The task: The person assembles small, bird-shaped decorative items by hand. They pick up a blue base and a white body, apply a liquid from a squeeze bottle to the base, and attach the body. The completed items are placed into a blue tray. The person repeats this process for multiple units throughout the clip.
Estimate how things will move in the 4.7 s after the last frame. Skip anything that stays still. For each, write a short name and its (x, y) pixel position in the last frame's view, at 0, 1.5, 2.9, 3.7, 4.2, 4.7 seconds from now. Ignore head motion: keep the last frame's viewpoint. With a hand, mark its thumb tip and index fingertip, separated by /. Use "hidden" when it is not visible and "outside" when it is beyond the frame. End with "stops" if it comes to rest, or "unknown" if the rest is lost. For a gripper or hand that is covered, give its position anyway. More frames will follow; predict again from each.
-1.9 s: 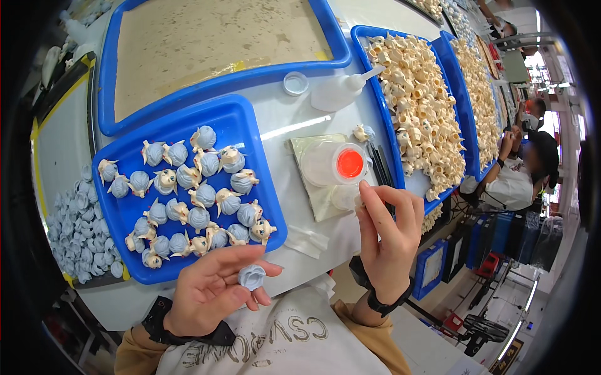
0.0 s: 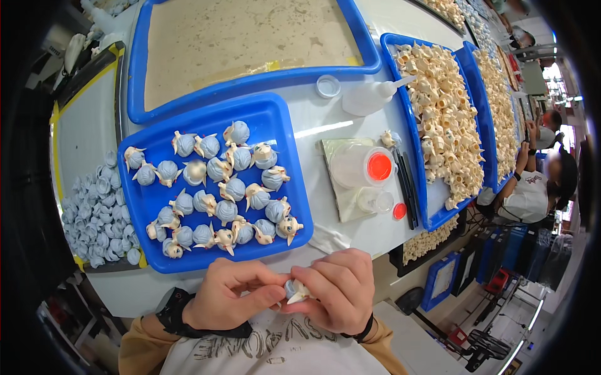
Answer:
light blue cap piece: (292, 288) (291, 229) stops
cream figurine body: (300, 293) (285, 223) stops
bunch of light blue cap pieces: hidden (78, 218) (62, 238) (109, 298) (162, 318) (241, 287)
left hand: (278, 291)/(285, 285) (123, 252)/(87, 209) (63, 228)/(56, 223) (114, 291)/(108, 292) (166, 338)/(166, 304) (253, 295)/(268, 258)
right hand: (285, 301)/(301, 270) (302, 265)/(302, 222) (305, 263)/(303, 230) (324, 264)/(321, 249) (278, 341)/(276, 319) (255, 323)/(256, 292)

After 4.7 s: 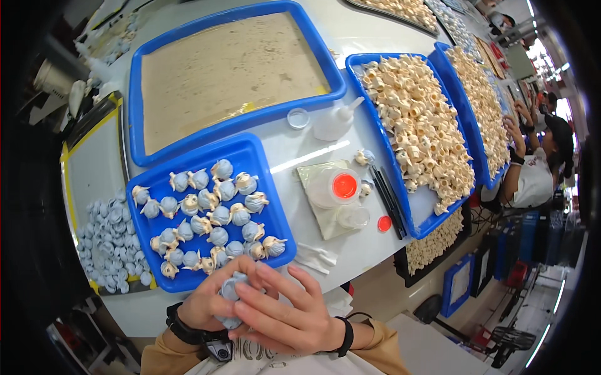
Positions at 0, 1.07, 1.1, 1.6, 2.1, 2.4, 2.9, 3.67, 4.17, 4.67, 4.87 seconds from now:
bunch of light blue cap pieces: (232, 298) (228, 311) (229, 309) (235, 307) (243, 305) stops
cream figurine body: (411, 186) (411, 186) (411, 186) (411, 186) (411, 186) (412, 186) (412, 187) (372, 228) (362, 221) stops
left hand: (241, 304)/(257, 274) (228, 330)/(258, 314) (229, 330)/(259, 315) (227, 305)/(262, 290) (229, 297)/(264, 299) (228, 287)/(263, 292) (227, 289)/(263, 290) (225, 292)/(261, 289) (226, 292)/(261, 289) stops
right hand: (246, 330)/(242, 301) (248, 326)/(234, 303) (249, 325)/(234, 304) (260, 310)/(251, 289) (440, 212)/(451, 202) (413, 193)/(422, 190) (413, 194)/(422, 188) (375, 241)/(381, 222) (369, 233)/(368, 211) stops

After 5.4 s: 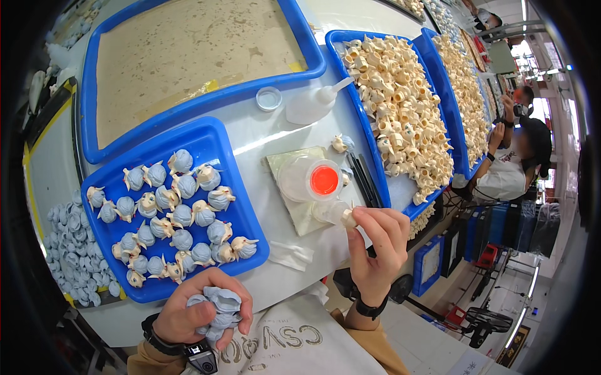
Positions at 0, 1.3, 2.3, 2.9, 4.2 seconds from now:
bunch of light blue cap pieces: (217, 312) (228, 311) (228, 320) (231, 328) (221, 329)
cream figurine body: (349, 217) (283, 323) (260, 316) (260, 248) (231, 224)
light blue cap piece: hidden (254, 306) (253, 320) (253, 253) (227, 231)
left hand: (203, 305)/(239, 293) (236, 308)/(260, 301) (250, 314)/(272, 302) (245, 338)/(271, 325) (215, 321)/(255, 312)
right hand: (355, 229)/(359, 212) (286, 325)/(293, 312) (251, 325)/(250, 295) (259, 266)/(263, 230) (334, 127)/(327, 87)

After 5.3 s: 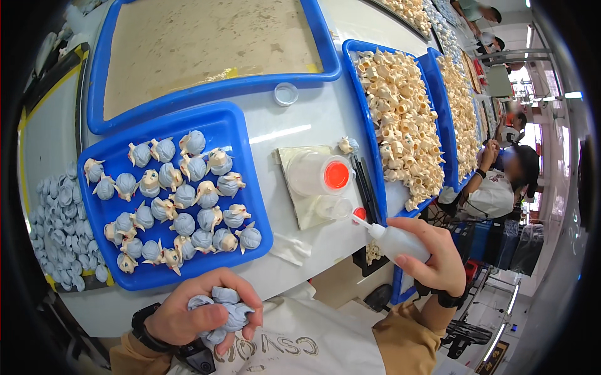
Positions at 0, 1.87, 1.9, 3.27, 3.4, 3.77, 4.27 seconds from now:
translucent squeeze bottle: (399, 244) (402, 228) stops
right hand: (400, 258)/(395, 223) (412, 245)/(405, 209) stops

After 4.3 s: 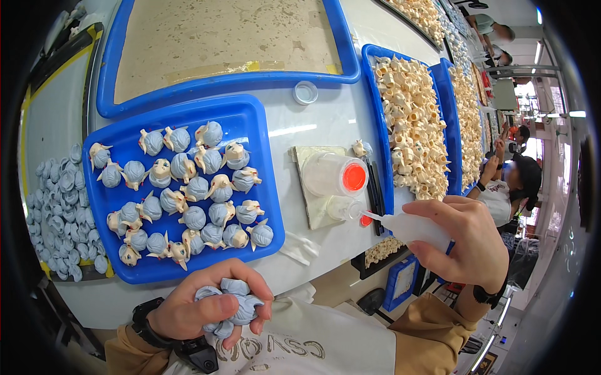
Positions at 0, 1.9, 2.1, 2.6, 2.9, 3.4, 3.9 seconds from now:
translucent squeeze bottle: (416, 232) hidden (414, 232) (415, 233) (418, 232) (430, 236) (408, 155)

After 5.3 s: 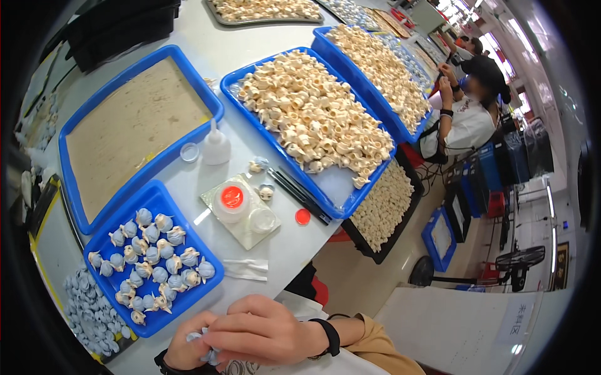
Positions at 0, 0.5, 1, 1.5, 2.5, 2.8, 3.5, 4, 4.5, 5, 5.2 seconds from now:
bunch of light blue cap pieces: (205, 345) (208, 341) (214, 330) (218, 326) (209, 322) (205, 317) (214, 323) (191, 335) (183, 322) (187, 324) (188, 323)
cream figurine body: (361, 180) (359, 180) (369, 183) (226, 320) (220, 313) (217, 310) (215, 313) (301, 229) (286, 220) stops
left hand: (197, 333)/(222, 330) (184, 326)/(226, 324) (193, 312)/(240, 317) (195, 300)/(240, 308) (203, 317)/(227, 307) (195, 306)/(223, 298) (212, 315)/(235, 309) (165, 325)/(218, 332) (150, 308)/(200, 320) (158, 309)/(207, 320) (159, 308)/(208, 316)
right hand: (222, 353)/(208, 329) (369, 187)/(379, 178) (362, 193)/(370, 186) (247, 328)/(227, 309) (234, 329)/(224, 297) (235, 327)/(231, 306) (244, 324)/(225, 306) (301, 246)/(307, 220) (293, 231)/(287, 208) stops

